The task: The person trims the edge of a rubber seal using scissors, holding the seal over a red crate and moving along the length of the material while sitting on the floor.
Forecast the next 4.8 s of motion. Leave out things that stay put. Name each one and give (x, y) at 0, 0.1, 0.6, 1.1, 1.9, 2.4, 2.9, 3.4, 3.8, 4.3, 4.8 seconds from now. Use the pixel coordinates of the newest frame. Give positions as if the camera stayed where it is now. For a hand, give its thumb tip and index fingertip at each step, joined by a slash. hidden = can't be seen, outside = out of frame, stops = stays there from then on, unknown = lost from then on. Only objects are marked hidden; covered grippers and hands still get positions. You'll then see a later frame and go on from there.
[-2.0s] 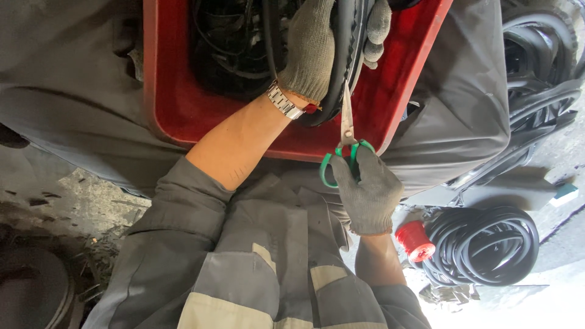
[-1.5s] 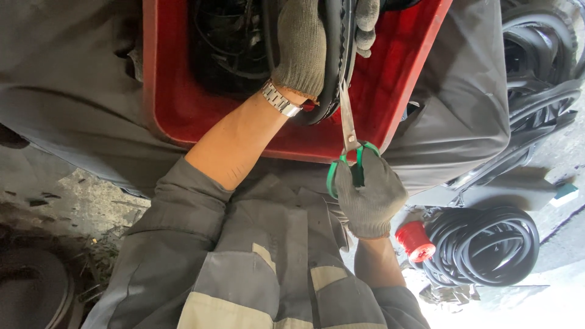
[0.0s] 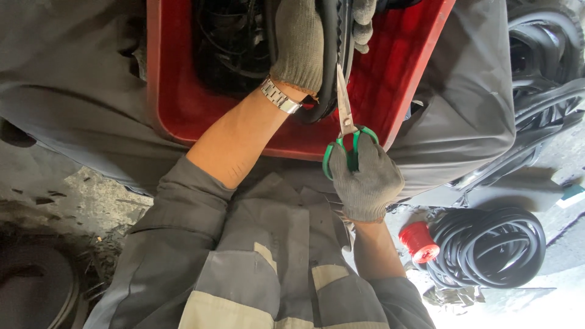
green-handled scissors: (347, 124) (348, 124) (348, 128) (345, 122) (346, 112) (348, 106) (350, 98) (363, 83) (390, 89) (349, 116) (351, 95)
black rubber seal: (336, 37) (336, 36) (339, 36) (337, 36) (338, 36) (338, 34) (338, 33) (345, 34) (351, 40) (348, 37) (348, 29)
left hand: (320, 8)/(335, 19) (319, 8)/(334, 19) (321, 10)/(336, 21) (322, 10)/(336, 22) (327, 14)/(341, 25) outside/(359, 11) (332, 7)/(359, 18) (339, 3)/(368, 11) outside/(370, 10) outside/(369, 3) outside/(370, 14)
right hand: (336, 142)/(356, 132) (337, 142)/(355, 132) (336, 146)/(356, 133) (331, 143)/(352, 138) (332, 133)/(358, 125) (332, 129)/(361, 117) (338, 120)/(363, 107) (359, 106)/(366, 100) (394, 110)/(361, 105) (336, 138)/(357, 124) (334, 119)/(365, 105)

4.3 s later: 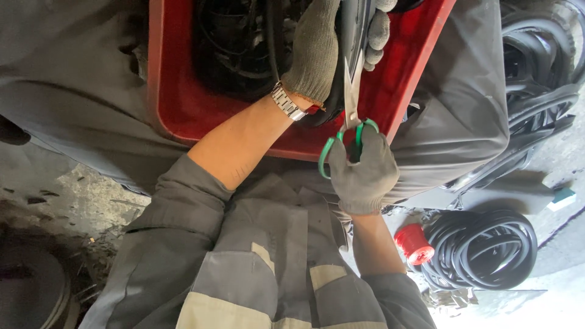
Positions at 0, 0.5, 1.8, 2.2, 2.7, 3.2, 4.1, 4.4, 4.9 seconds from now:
green-handled scissors: (352, 117) (355, 96) (350, 124) (355, 118) (352, 114) (354, 109) (366, 86) (405, 76) (363, 126)
black rubber seal: (354, 38) (353, 31) (349, 37) (353, 36) (348, 37) (346, 38) (353, 40) (362, 41) (346, 30)
left hand: outside/(375, 6) outside/(375, 17) outside/(365, 3) outside/(369, 9) outside/(367, 6) outside/(368, 12) outside/(385, 21) outside/(380, 34) outside
right hand: (338, 139)/(360, 125) (337, 120)/(368, 107) (337, 148)/(357, 142) (340, 141)/(365, 130) (336, 135)/(360, 127) (336, 131)/(365, 118) (353, 126)/(356, 119) (394, 102)/(393, 91) (358, 151)/(360, 130)

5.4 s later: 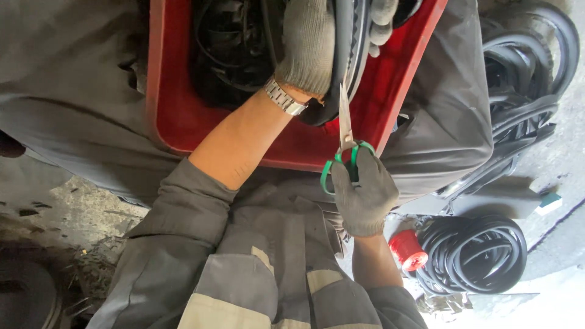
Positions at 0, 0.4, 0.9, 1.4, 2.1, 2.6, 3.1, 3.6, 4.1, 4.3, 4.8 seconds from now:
green-handled scissors: (346, 139) (352, 131) (351, 125) (353, 118) (359, 102) (369, 86) (384, 69) (409, 38) (436, 51) (407, 80) (354, 115)
black rubber seal: (350, 44) (353, 46) (350, 47) (351, 43) (351, 45) (357, 46) (366, 51) (380, 53) (370, 54) (363, 51) (343, 44)
left hand: outside/(363, 3) outside/(366, 12) outside/(366, 15) outside/(365, 20) outside/(378, 24) (351, 4)/(380, 37) (359, 7)/(388, 49) (373, 11)/(406, 32) outside/(391, 55) outside/(380, 31) outside
right hand: (339, 161)/(355, 148) (338, 150)/(356, 146) (335, 145)/(357, 137) (337, 138)/(363, 125) (343, 127)/(365, 119) (350, 115)/(372, 118) (366, 108)/(387, 110) (394, 77)/(412, 82) (450, 79)/(424, 62) (394, 103)/(377, 100) (332, 141)/(340, 126)

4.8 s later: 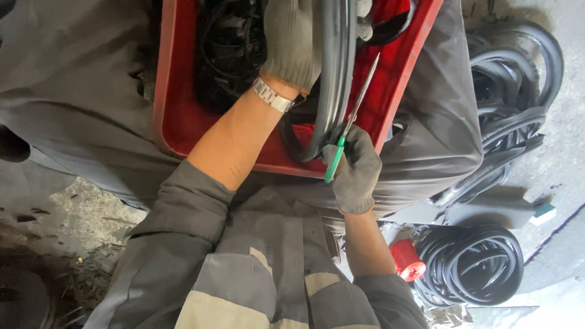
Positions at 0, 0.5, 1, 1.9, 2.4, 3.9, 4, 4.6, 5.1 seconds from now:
green-handled scissors: (350, 122) (352, 140) (347, 129) (350, 120) (351, 124) (352, 107) (353, 105) (381, 76) (379, 127)
black rubber seal: (338, 57) (354, 58) (352, 51) (347, 50) (348, 51) (343, 54) (343, 54) (364, 60) (358, 65)
left hand: outside outside/(363, 15) (328, 5)/(348, 26) (332, 1)/(360, 21) (332, 2)/(361, 25) (337, 1)/(365, 29) (335, 2)/(365, 30) (356, 12)/(389, 50) (336, 0)/(378, 36)
right hand: (330, 147)/(337, 132) (342, 163)/(353, 146) (333, 151)/(358, 137) (340, 138)/(357, 130) (339, 144)/(359, 135) (337, 130)/(359, 124) (339, 128)/(359, 126) (367, 104)/(381, 101) (377, 151)/(374, 134)

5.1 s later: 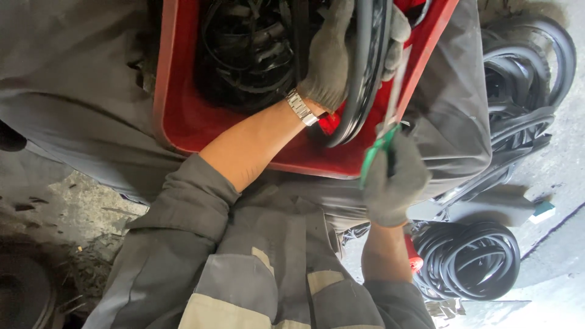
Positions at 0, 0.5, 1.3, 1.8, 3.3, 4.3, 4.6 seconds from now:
green-handled scissors: (389, 122) (354, 143) (358, 129) (365, 117) (373, 131) (362, 127) (362, 124)
black rubber seal: (370, 53) (353, 51) stops
left hand: outside/(394, 21) outside/(377, 9) outside/(374, 6) outside/(375, 8) outside/(372, 8) stops
right hand: (386, 146)/(383, 129) (345, 165)/(364, 151) (343, 150)/(360, 146) (353, 143)/(372, 135) (363, 154)/(378, 145) (349, 150)/(366, 142) (348, 148)/(367, 139)

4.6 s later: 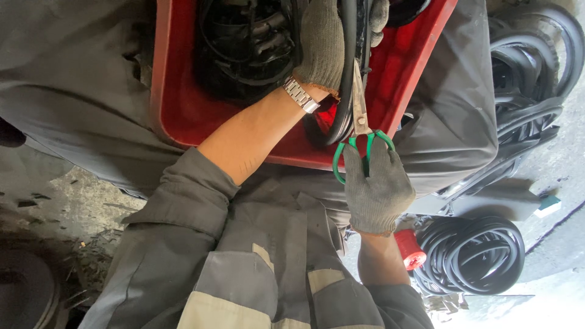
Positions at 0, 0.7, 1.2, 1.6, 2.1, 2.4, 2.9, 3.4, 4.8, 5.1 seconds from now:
green-handled scissors: (362, 122) (364, 123) (363, 123) (361, 118) (362, 111) (362, 105) (365, 95) (368, 81) (372, 106) (384, 106)
black rubber seal: (355, 44) (355, 42) (354, 42) (352, 40) (351, 40) (350, 40) (349, 39) (350, 39) (354, 28) (390, 23)
left hand: outside/(369, 1) outside outside outside outside outside outside/(370, 5) outside/(371, 9) outside outside
right hand: (347, 146)/(367, 137) (352, 144)/(369, 136) (352, 146)/(374, 132) (349, 142)/(368, 134) (347, 136)/(371, 123) (347, 130)/(374, 117) (347, 123)/(376, 113) (351, 113)/(380, 103) (349, 138)/(363, 110) (358, 139)/(369, 118)

